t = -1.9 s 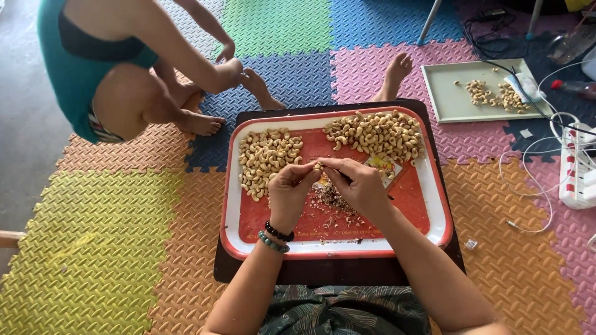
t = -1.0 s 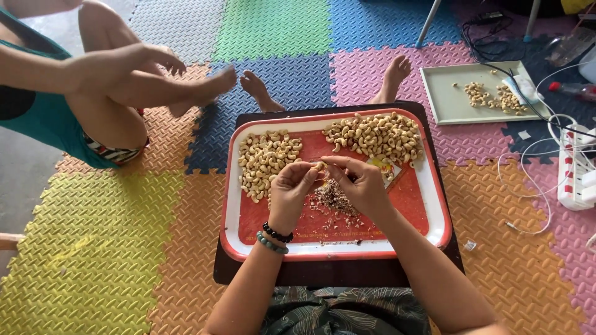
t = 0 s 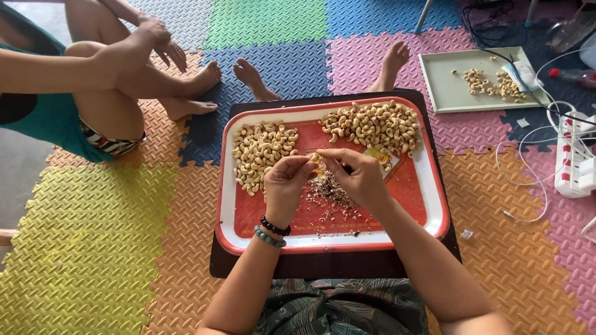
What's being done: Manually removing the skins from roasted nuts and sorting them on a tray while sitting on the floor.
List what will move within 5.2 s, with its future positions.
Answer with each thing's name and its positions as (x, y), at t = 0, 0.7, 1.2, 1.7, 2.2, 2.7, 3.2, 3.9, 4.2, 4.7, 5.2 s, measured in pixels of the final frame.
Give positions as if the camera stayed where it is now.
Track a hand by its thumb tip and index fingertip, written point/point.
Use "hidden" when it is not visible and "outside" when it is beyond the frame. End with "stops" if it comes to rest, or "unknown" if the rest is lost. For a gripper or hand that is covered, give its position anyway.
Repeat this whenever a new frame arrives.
small black-handled peeling knife: (344, 167) (344, 168) (411, 134) (414, 156) (358, 161) (350, 160) (340, 173) (341, 172) (341, 172) (341, 170) (342, 166)
cashew nut: (315, 157) (315, 160) (298, 152) hidden hidden hidden hidden hidden hidden hidden hidden
cashew nut: hidden hidden hidden hidden (336, 166) (327, 165) (309, 159) (311, 157) (313, 158) (313, 157) (311, 153)
left hand: (310, 164)/(306, 159) (317, 166)/(307, 152) (291, 155)/(297, 149) (289, 154)/(279, 140) (322, 174)/(320, 156) (322, 171)/(323, 162) (310, 164)/(306, 157) (310, 164)/(305, 156) (312, 163)/(309, 155) (312, 161)/(308, 153) (307, 159)/(307, 147)
right hand: (325, 159)/(320, 152) (323, 164)/(317, 153) (398, 131)/(411, 101) (388, 154)/(390, 122) (340, 169)/(340, 130) (329, 159)/(337, 127) (318, 164)/(311, 151) (322, 163)/(316, 156) (319, 166)/(313, 157) (322, 165)/(316, 155) (322, 160)/(316, 154)

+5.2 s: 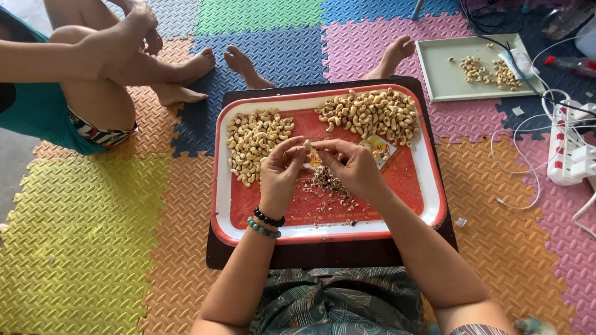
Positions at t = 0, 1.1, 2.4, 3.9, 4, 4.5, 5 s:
cashew nut: hidden hidden (320, 166) (312, 154) stops
left hand: (303, 150)/(303, 139) (297, 147)/(299, 146) (314, 163)/(319, 160) (308, 161)/(309, 149) stops
right hand: (319, 152)/(313, 145) (366, 127)/(367, 110) (316, 174)/(323, 132) (319, 162)/(312, 146) (318, 162)/(310, 147) (321, 158)/(315, 150) (319, 161)/(312, 152)

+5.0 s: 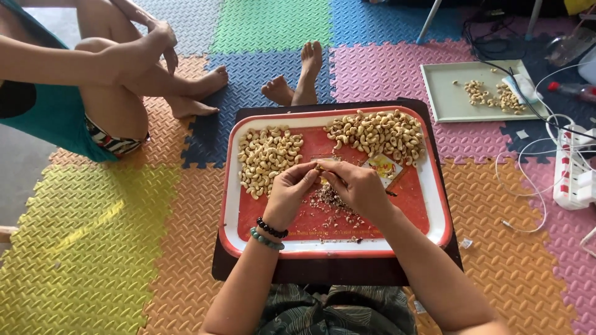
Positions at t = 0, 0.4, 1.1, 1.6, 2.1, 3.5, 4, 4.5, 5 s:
small black-handled peeling knife: (346, 178) (345, 174) (350, 175) (350, 176) (350, 176) (353, 165) (358, 182) (395, 157) (355, 162)
left hand: (314, 172)/(316, 164) (314, 170)/(316, 160) (313, 171)/(318, 164) (313, 171)/(318, 165) (312, 171)/(318, 165) (318, 173)/(312, 164) (319, 182)/(313, 177) (311, 169)/(308, 157) (323, 176)/(321, 158)
right hand: (325, 173)/(318, 163) (326, 172)/(321, 158) (327, 168)/(322, 161) (327, 169)/(322, 163) (329, 168)/(321, 163) (336, 161)/(330, 146) (337, 180)/(331, 172) (372, 151)/(376, 123) (332, 162)/(343, 128)

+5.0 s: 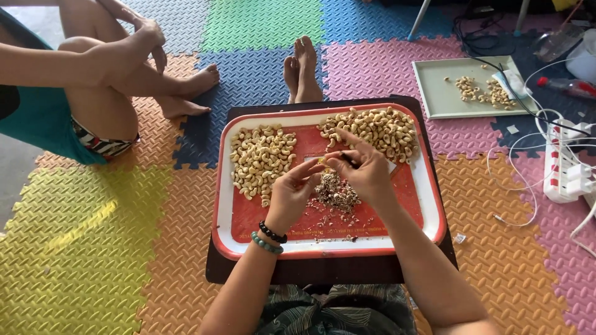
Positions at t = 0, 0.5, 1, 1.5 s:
small black-handled peeling knife: (351, 162) (340, 171) (353, 164) (341, 176)
cashew nut: (323, 161) (313, 171) (307, 166) (309, 165)
left hand: (319, 176)/(316, 158) (313, 172)/(314, 161) (300, 165)/(304, 159) (304, 168)/(309, 161)
right hand: (327, 163)/(338, 127) (318, 177)/(323, 140) (339, 155)/(331, 136) (322, 175)/(314, 159)

